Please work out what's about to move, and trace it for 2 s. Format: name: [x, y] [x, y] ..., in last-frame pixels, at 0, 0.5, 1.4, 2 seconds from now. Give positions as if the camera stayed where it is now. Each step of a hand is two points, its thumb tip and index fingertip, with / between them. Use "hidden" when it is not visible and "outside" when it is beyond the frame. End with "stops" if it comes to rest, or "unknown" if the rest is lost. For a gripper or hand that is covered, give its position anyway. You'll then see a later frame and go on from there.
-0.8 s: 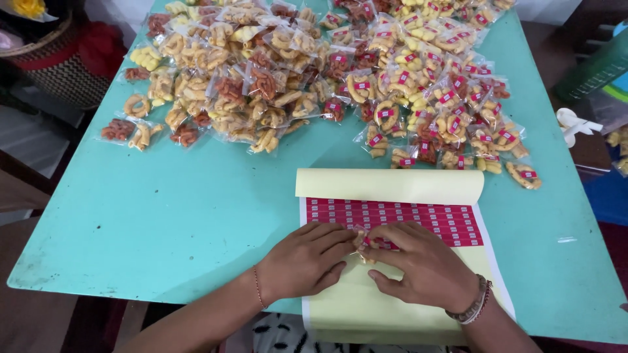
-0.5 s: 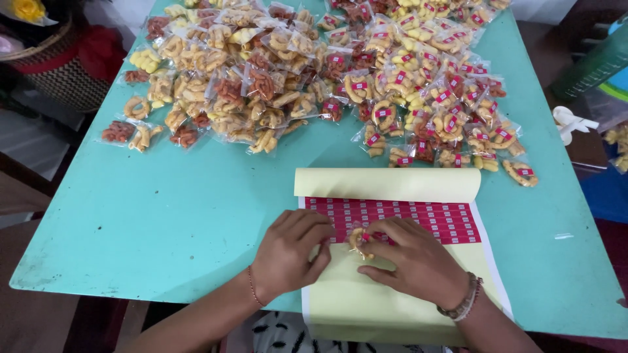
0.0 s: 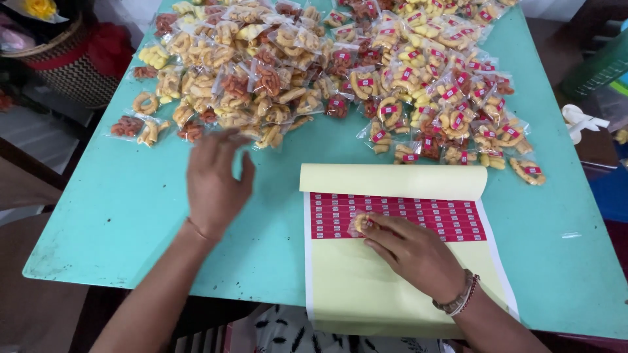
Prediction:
clear packet of tan ring snacks: [361, 225] [361, 223] [361, 225] [399, 217]
clear packet of tan snacks: hidden hidden [253, 133] [352, 220]
left hand: [243, 151]/[250, 140] [238, 146]/[238, 125] [240, 147]/[246, 145] [347, 230]/[349, 232]
right hand: [371, 246]/[364, 230] [370, 243]/[362, 229] [373, 242]/[360, 226] [410, 229]/[395, 218]

